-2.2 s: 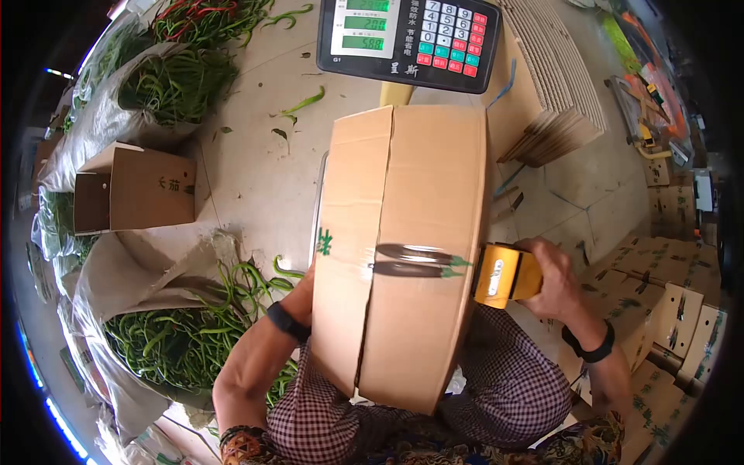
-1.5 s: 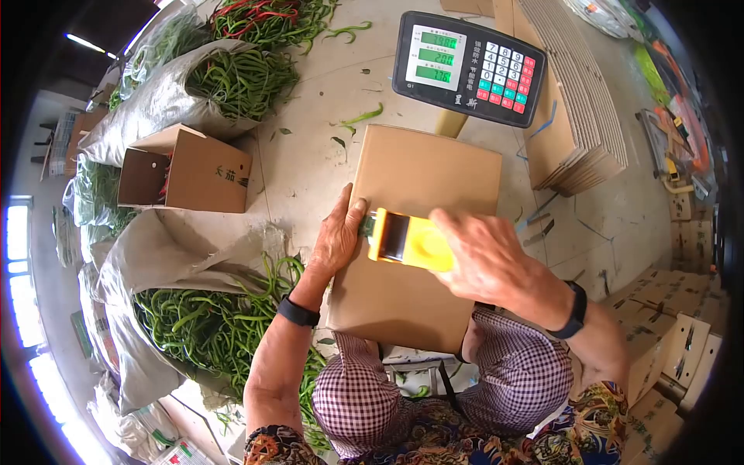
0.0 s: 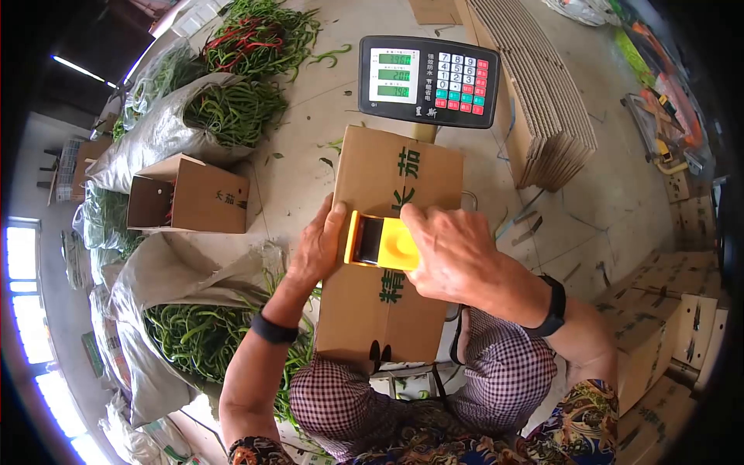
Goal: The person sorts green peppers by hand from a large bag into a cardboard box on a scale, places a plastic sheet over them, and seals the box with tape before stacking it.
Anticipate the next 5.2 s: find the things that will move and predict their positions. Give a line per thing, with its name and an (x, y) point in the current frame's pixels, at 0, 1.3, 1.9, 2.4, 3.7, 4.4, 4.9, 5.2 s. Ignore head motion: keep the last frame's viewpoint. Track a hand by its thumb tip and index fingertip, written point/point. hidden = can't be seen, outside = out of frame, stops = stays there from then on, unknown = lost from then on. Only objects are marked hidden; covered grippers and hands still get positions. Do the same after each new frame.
closed cardboard box with printed tape: (389, 244) (348, 245) (357, 243) (356, 242) (355, 238) (458, 276) (411, 284) (422, 270)
yellow tape dispenser: (384, 242) (449, 258) (456, 241) (462, 242) (520, 278) (512, 213) (467, 222) (542, 252)
left hand: (330, 204)/(335, 195) (296, 203)/(313, 214) (292, 203)/(306, 212) (289, 201)/(302, 206) (296, 179)/(304, 169) (392, 278)/(389, 257) (325, 292)/(344, 294) (310, 258)/(306, 247)
right hand: (428, 256)/(426, 227) (466, 269)/(464, 252) (433, 253)/(430, 245) (434, 256)/(433, 245) (517, 281)/(518, 263) (515, 214)/(507, 195) (472, 228)/(463, 206) (552, 268)/(528, 219)

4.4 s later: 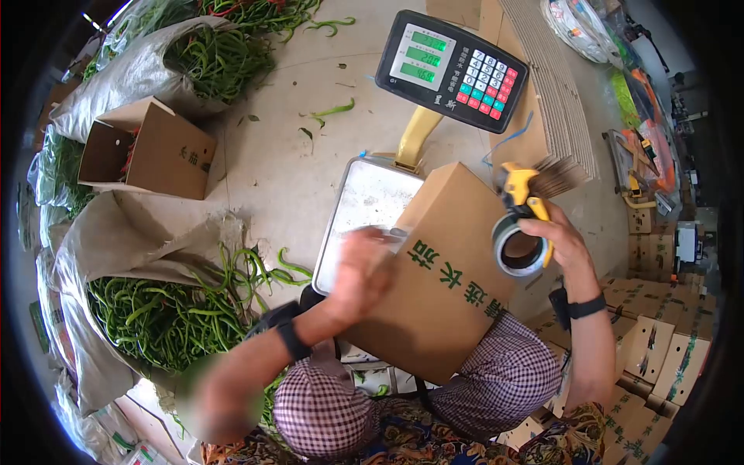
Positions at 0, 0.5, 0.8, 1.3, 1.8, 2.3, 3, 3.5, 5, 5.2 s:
closed cardboard box with printed tape: (436, 273) (387, 276) (405, 264) (401, 268) (416, 251) (401, 233) (401, 233) (401, 233) (400, 244) (376, 244)
yellow tape dispenser: (521, 221) (487, 224) (550, 263) (526, 283) (535, 289) (468, 267) (419, 265) (388, 245) (399, 245) (398, 244)
left hand: (383, 270)/(385, 247) (300, 279)/(320, 282) (304, 241)/(298, 226) (351, 213)/(343, 181) (343, 185)/(329, 165) (402, 282)/(411, 271) (267, 238)/(276, 244) (198, 222)/(200, 232) (323, 206)/(318, 202) (303, 187)/(313, 179)
right hand: (527, 223)/(515, 203) (498, 232)/(479, 206) (563, 279)/(538, 229) (536, 290)/(520, 268) (536, 311)/(535, 278) (454, 313)/(481, 256) (421, 307)/(442, 253) (395, 284)/(407, 232) (396, 267)/(390, 221) (398, 269)/(393, 221)

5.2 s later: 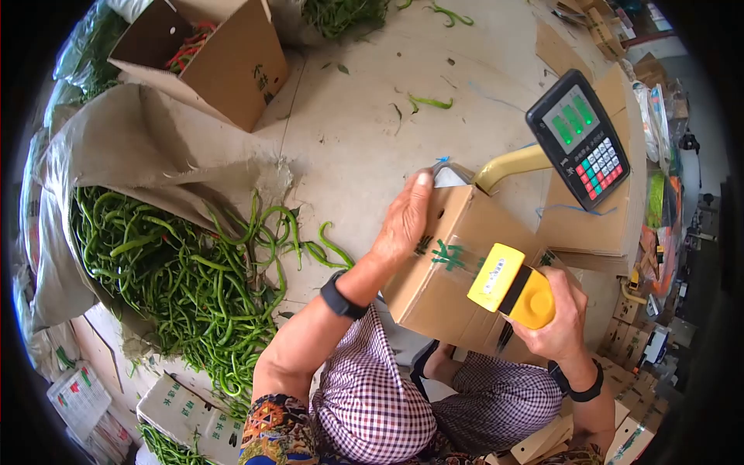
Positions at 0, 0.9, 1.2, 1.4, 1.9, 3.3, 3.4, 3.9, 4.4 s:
closed cardboard box with printed tape: (467, 270) (535, 306) (543, 305) (532, 301) (513, 299) (496, 289) (488, 288) stops
yellow tape dispenser: (513, 287) (569, 337) (551, 327) (531, 326) (507, 320) (522, 318) stops
left hand: (429, 185)/(424, 175) (476, 213)/(488, 192) (493, 199)/(475, 155) (489, 186)/(468, 153) (478, 181)/(451, 167) (454, 160)/(448, 162) (437, 161)/(443, 164) unknown
right hand: (513, 312)/(536, 273) (576, 352)/(596, 339) (551, 344)/(573, 330) (530, 342)/(550, 326) (515, 333)/(529, 321) (501, 297)/(500, 286) (510, 292)/(495, 282) (556, 299)/(541, 283) (523, 303)/(498, 295)

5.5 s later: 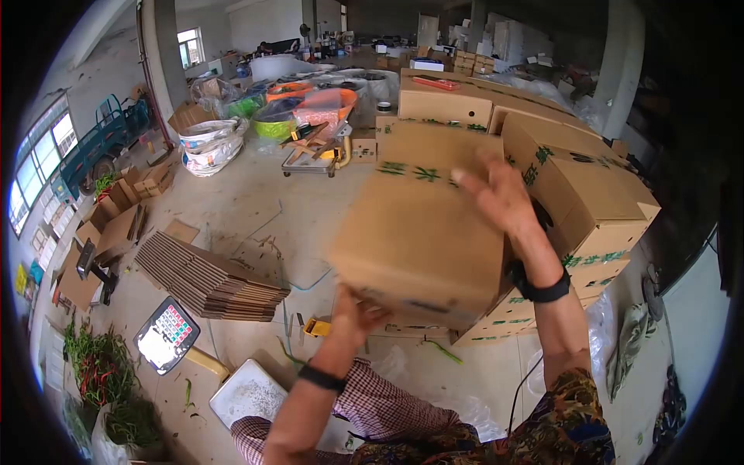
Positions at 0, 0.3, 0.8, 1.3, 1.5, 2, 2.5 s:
closed cardboard box with printed tape: (421, 227) (443, 231) (445, 227) (446, 243) stops
left hand: (346, 275)/(368, 283) (369, 267)/(381, 274) (381, 269)/(395, 277) (271, 318)/(284, 305) (185, 399)/(193, 387) outside (232, 459)/(235, 457)
right hand: (454, 177)/(472, 154) (458, 295)/(464, 254) (471, 276)/(475, 242) (460, 297)/(459, 272) (408, 363)/(403, 350) (422, 406)/(411, 397) (504, 409)/(505, 398)

